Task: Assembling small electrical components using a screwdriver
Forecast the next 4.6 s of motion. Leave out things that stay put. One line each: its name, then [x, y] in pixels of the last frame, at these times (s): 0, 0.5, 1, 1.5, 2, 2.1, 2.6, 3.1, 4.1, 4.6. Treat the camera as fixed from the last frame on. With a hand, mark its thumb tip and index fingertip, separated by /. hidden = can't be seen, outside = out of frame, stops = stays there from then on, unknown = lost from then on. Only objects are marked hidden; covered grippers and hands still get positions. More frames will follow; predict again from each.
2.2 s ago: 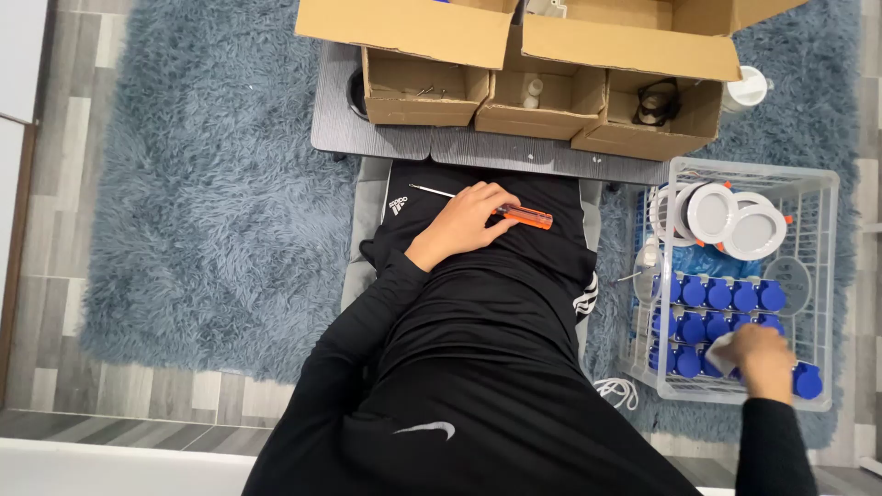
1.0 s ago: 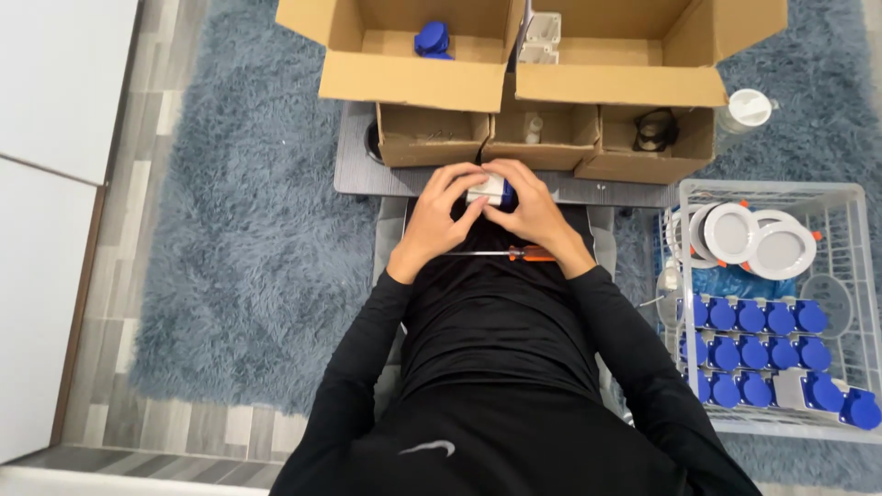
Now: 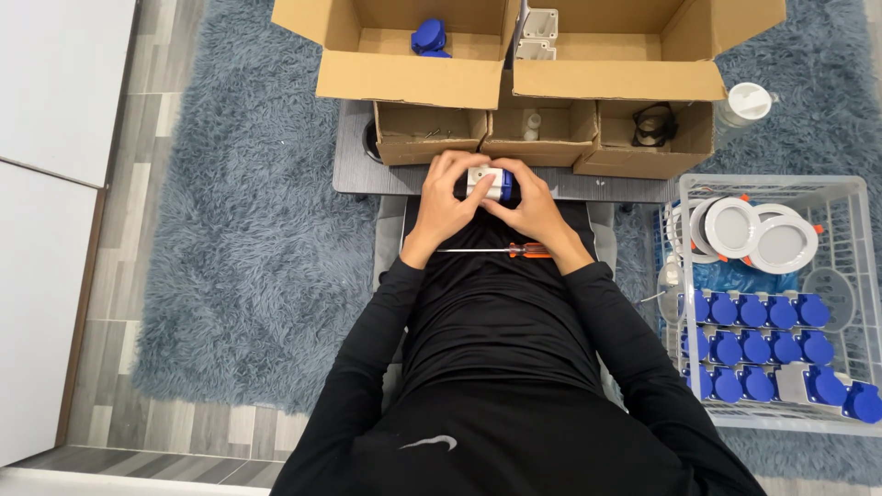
orange-handled screwdriver: [496, 251] [496, 251] [496, 251] [496, 251] [496, 251] [496, 251] [496, 251] [496, 251] [507, 247] [567, 227]
small white plastic cap: [480, 175] [479, 175] [478, 176] [477, 177] [479, 176] [479, 176] hidden hidden [514, 131] [514, 131]
left hand: [491, 177]/[486, 164] [491, 177]/[477, 167] [484, 181]/[482, 168] [480, 185]/[490, 167] [489, 178]/[488, 164] [488, 178]/[488, 164] [489, 178]/[492, 171] [537, 137]/[526, 135] [508, 194]/[500, 169] [502, 193]/[497, 169]
right hand: [480, 202]/[491, 163] [480, 202]/[491, 163] [480, 202]/[491, 162] [480, 202]/[492, 163] [480, 202]/[491, 163] [480, 201]/[491, 163] [479, 203]/[490, 164] [474, 201]/[491, 163] [528, 260]/[528, 242] [594, 235]/[597, 224]

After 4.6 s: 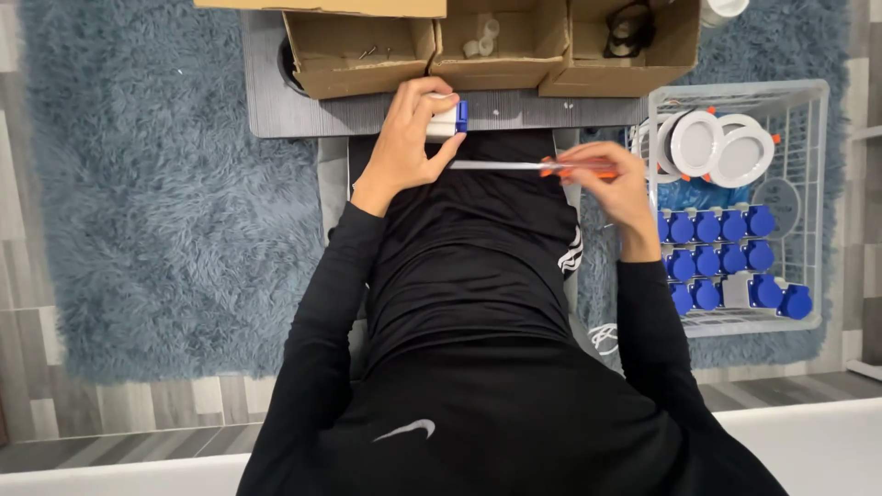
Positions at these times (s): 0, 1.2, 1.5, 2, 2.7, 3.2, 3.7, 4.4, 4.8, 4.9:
orange-handled screwdriver: [537, 167] [546, 147] [549, 143] stops
right hand: [566, 172]/[570, 160] [590, 143]/[584, 138] [581, 157]/[593, 138] [590, 147]/[594, 132] [587, 147]/[594, 131] [589, 144]/[594, 130] [591, 132]/[589, 124] [600, 141]/[595, 134] stops

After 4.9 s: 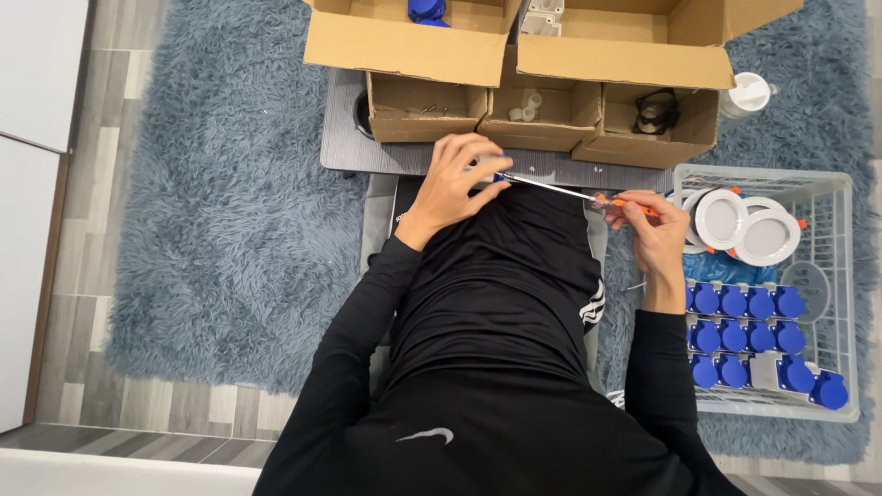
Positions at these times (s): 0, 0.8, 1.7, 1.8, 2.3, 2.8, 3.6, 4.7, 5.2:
orange-handled screwdriver: [582, 196] [527, 234] [507, 242] [508, 242] [506, 242] [505, 242] [505, 241] [587, 190] [588, 194]
left hand: [509, 185]/[511, 162] [420, 137]/[421, 131] [323, 138]/[339, 139] [324, 142]/[341, 142] [317, 161]/[333, 164] [326, 158]/[333, 162] [337, 157]/[340, 169] [497, 184]/[481, 146] [491, 189]/[495, 157]
right hand: [627, 200]/[621, 193] [569, 227]/[560, 223] [543, 235]/[537, 229] [544, 236]/[537, 230] [543, 234]/[536, 227] [543, 234]/[536, 228] [542, 234]/[535, 228] [643, 203]/[635, 190] [646, 200]/[638, 192]

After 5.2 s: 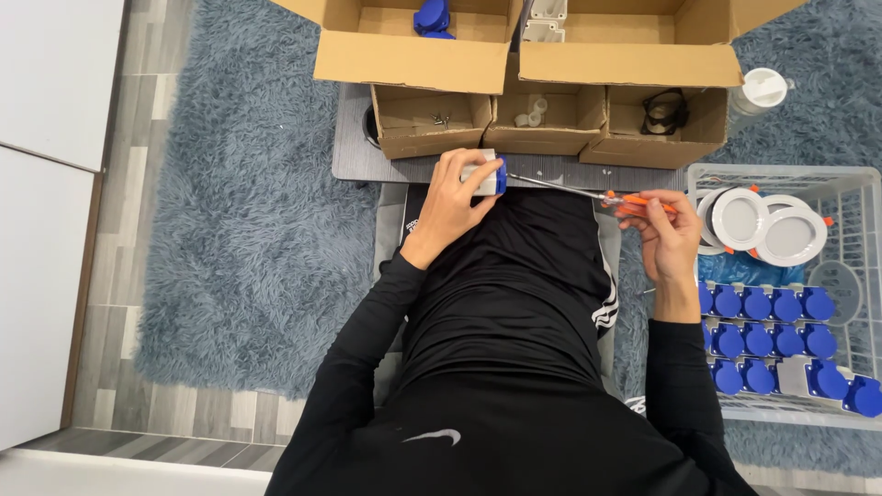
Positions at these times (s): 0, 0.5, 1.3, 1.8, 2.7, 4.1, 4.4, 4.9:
orange-handled screwdriver: [595, 196] [583, 201] stops
left hand: [496, 193]/[498, 162] [494, 195]/[496, 182] [497, 187]/[498, 178] [495, 188]/[497, 178] [490, 193]/[495, 180] [492, 195]/[502, 166] stops
right hand: [655, 200]/[646, 192] [640, 204]/[632, 197] [631, 200]/[615, 204] [607, 218]/[614, 202] [623, 197]/[608, 199] [615, 206]/[610, 199] [620, 205]/[606, 199] [614, 212]/[613, 202]

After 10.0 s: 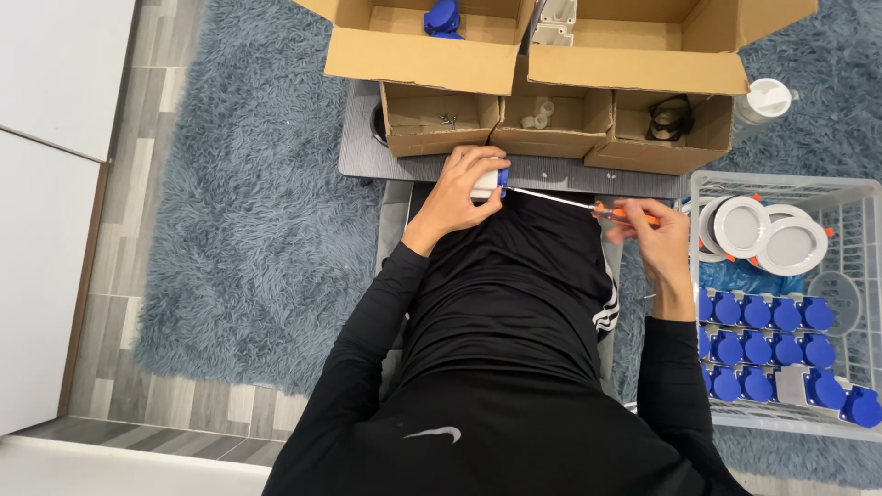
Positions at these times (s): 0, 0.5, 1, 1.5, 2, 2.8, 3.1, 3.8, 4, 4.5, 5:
left hand: [500, 192]/[508, 165] [508, 183]/[514, 163] [472, 129]/[471, 132] [509, 197]/[501, 155] [508, 194]/[508, 154] [510, 187]/[509, 176] [508, 188]/[510, 175] [507, 189]/[511, 177] [508, 188]/[514, 177] [503, 190]/[511, 179] [500, 189]/[510, 179]
right hand: [628, 202]/[618, 200] [640, 209]/[634, 201] [641, 211]/[634, 202] [645, 210]/[639, 193] [657, 201]/[645, 191] [649, 203]/[640, 195] [648, 202]/[638, 197] [642, 202]/[625, 209] [628, 212]/[626, 203] [638, 199]/[619, 209] [629, 203]/[619, 200]

